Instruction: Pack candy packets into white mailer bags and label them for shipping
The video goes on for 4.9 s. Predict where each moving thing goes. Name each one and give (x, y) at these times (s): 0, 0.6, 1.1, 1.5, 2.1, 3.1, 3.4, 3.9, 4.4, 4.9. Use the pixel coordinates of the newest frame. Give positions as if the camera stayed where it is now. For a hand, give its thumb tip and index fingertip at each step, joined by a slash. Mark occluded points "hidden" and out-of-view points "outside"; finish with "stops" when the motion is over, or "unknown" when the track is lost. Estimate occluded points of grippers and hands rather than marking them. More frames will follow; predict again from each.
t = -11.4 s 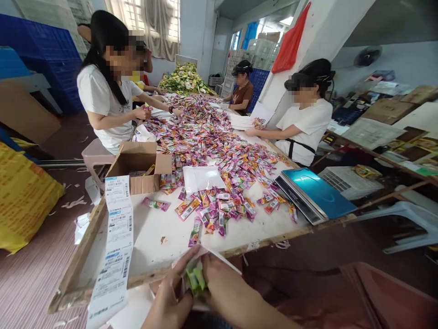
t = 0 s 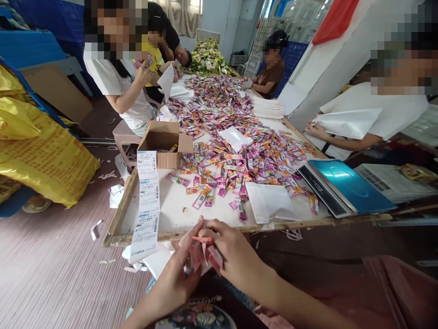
white mailer bag: (195, 256) (203, 243) (203, 241) (200, 238) (202, 238) (190, 245) (185, 244) (182, 242) (183, 239) (185, 234)
bunch of pink candy packets: (204, 251) (200, 243) (196, 242) (195, 238) (199, 236) hidden hidden hidden hidden hidden
bunch of purple candy packets: hidden (228, 209) (223, 190) (225, 191) (231, 178) (193, 239) (190, 238) (184, 236) (184, 235) (184, 232)
left hand: (199, 262)/(200, 223) (193, 254)/(197, 219) (193, 250)/(195, 219) (189, 245)/(191, 216) (190, 244)/(193, 217) (187, 252)/(190, 215) (184, 255)/(186, 215) (175, 246)/(179, 211) (170, 246)/(175, 212) (172, 241)/(176, 211)
right hand: (205, 254)/(193, 244) (233, 211)/(233, 208) (219, 194)/(219, 191) (226, 198)/(225, 193) (228, 184)/(232, 182) (195, 237)/(190, 234) unknown

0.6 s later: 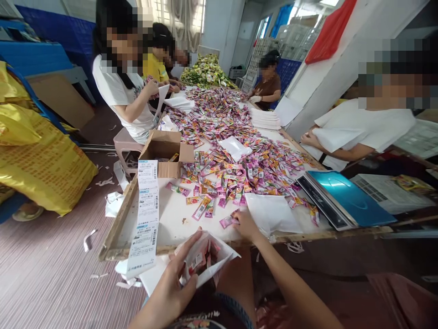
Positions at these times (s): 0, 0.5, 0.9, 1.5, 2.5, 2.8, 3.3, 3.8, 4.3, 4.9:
white mailer bag: (205, 259) (205, 256) (202, 254) (204, 254) (191, 261) (187, 260) (184, 258) (186, 255) stops
bunch of purple candy packets: (229, 220) (224, 200) (225, 201) (232, 188) (194, 254) (191, 253) (186, 252) stops
bunch of orange and purple candy packets: hidden hidden hidden hidden hidden hidden hidden hidden (194, 213) (199, 187)
left hand: (195, 271)/(199, 233) (195, 266)/(197, 232) (191, 261)/(193, 230) (192, 260)/(195, 230) (188, 269)/(192, 228) (185, 272)/(188, 228) (177, 263)/(181, 224) (172, 263)/(177, 225) (174, 257)/(178, 224) (175, 257)/(178, 224)
right hand: (234, 222)/(234, 219) (219, 204)/(220, 202) (226, 208)/(225, 204) (229, 195)/(232, 193) (196, 252)/(191, 248) unknown

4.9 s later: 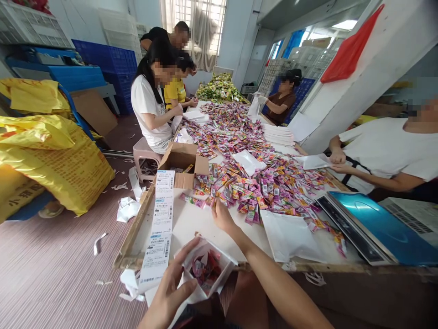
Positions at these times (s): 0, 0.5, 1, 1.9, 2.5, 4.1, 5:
white mailer bag: (207, 270) (206, 268) (211, 272) (200, 275) (230, 218) (224, 261) (216, 270)
bunch of orange and purple candy packets: (214, 199) (243, 196) (264, 196) (202, 260) (237, 216) (230, 267) (216, 291)
thin white adhesive backing strip: hidden hidden hidden hidden hidden (273, 304) (249, 276)
left hand: (196, 275)/(197, 238) (195, 270)/(197, 236) (201, 278)/(203, 241) (202, 294)/(201, 247) (219, 212)/(226, 187) (210, 283)/(206, 302) (185, 297)/(190, 279)
right hand: (213, 210)/(213, 206) (238, 203)/(239, 197) (263, 198)/(266, 197) (199, 292)/(189, 272) (250, 201)/(254, 208) (297, 317)/(292, 318) (257, 291)/(256, 285)

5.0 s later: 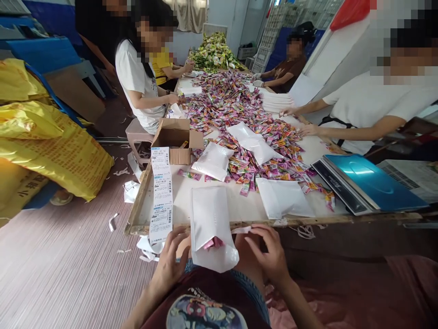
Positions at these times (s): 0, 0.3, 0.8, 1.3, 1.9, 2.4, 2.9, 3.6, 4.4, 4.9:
white mailer bag: (212, 228) (212, 228) (216, 204) (203, 197) (206, 191) (212, 211) (213, 225) (213, 215) (201, 205) (196, 202)
strip of shipping labels: (162, 195) (162, 195) (162, 195) (162, 195) (162, 195) (162, 195) (162, 195) (162, 195) (162, 195) (149, 199)
bunch of orange and purple candy packets: (214, 243) (214, 243) (222, 200) (210, 193) hidden hidden hidden hidden hidden hidden
thin white adhesive backing strip: (242, 230) (250, 251) hidden hidden hidden hidden hidden hidden hidden hidden
left hand: (187, 249)/(190, 236) (190, 249)/(199, 240) (196, 205)/(198, 206) (186, 191)/(187, 193) (184, 162)/(181, 167) (185, 220)/(185, 223) (189, 235)/(189, 243) (198, 215)/(192, 202) (157, 232)/(159, 226) (155, 254)/(161, 250)
right hand: (249, 240)/(248, 236) (259, 246)/(262, 231) (243, 218)/(246, 194) (227, 208)/(223, 195) (238, 165)/(241, 168) (240, 222)/(242, 225) (238, 234)/(238, 239) (219, 238)/(215, 233) (191, 189)/(190, 187) (165, 215)/(169, 195)

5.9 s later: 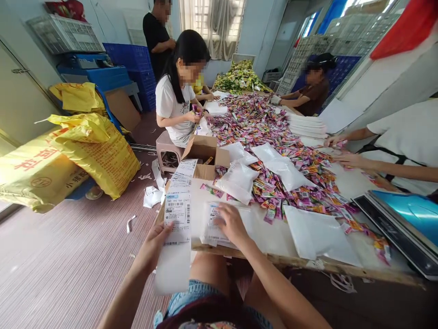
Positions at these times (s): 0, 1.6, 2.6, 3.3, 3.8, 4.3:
white mailer bag: (237, 181) (237, 181) hidden (250, 219) (250, 219) (240, 223)
strip of shipping labels: (178, 219) (180, 197) (193, 207) (210, 208) (176, 199) (189, 207)
printed shipping label: hidden hidden hidden (213, 235) (223, 239) (226, 226)
left hand: (177, 222)/(182, 222) (186, 216)/(185, 208) (197, 225)/(197, 222) (211, 242)/(219, 238) (179, 218)/(185, 213) (189, 224)/(190, 224)
right hand: (215, 219)/(215, 207) (298, 220)/(293, 218) unknown

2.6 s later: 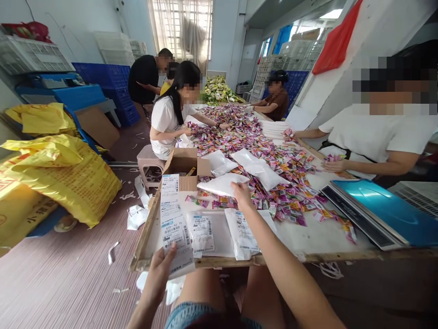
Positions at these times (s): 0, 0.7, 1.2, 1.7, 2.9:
white mailer bag: hidden (229, 227) (229, 227) (224, 232) (226, 241)
strip of shipping labels: (174, 224) (189, 223) (157, 217) (171, 224) (186, 228)
printed shipping label: hidden (194, 250) (199, 254) (211, 238) (218, 239)
left hand: (179, 243)/(180, 240) (193, 258)/(201, 253) (161, 238)/(167, 231) (171, 243)/(173, 242) (190, 247)/(194, 251)

